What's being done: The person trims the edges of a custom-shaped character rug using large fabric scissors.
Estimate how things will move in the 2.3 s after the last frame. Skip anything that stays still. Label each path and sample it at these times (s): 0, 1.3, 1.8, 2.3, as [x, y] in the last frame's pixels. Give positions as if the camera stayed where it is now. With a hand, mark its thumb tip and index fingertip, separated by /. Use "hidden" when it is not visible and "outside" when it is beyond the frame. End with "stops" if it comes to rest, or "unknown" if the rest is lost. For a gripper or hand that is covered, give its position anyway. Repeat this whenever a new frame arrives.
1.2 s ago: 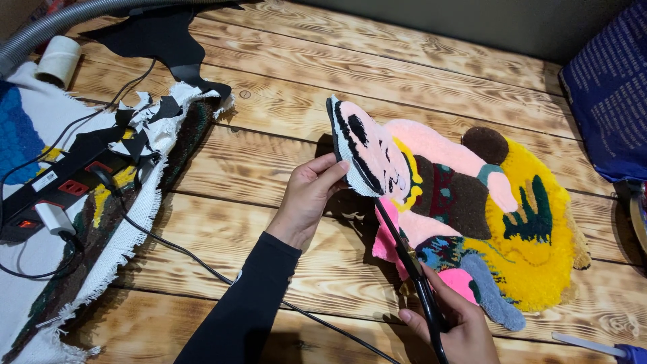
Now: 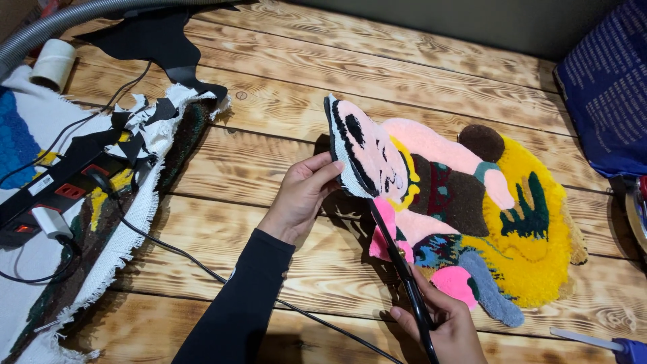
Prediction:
colorful tufted character rug: [457, 204] [451, 209] [461, 219] [462, 227]
large black fabric scissors: [406, 273] [396, 275] [401, 290] [401, 298]
left hand: [340, 164]/[350, 156] [340, 165]/[351, 157] [356, 175]/[365, 162] [353, 178]/[362, 166]
right hand: [395, 312]/[408, 270] [390, 325]/[396, 303] [388, 331]/[397, 317] [389, 334]/[394, 324]

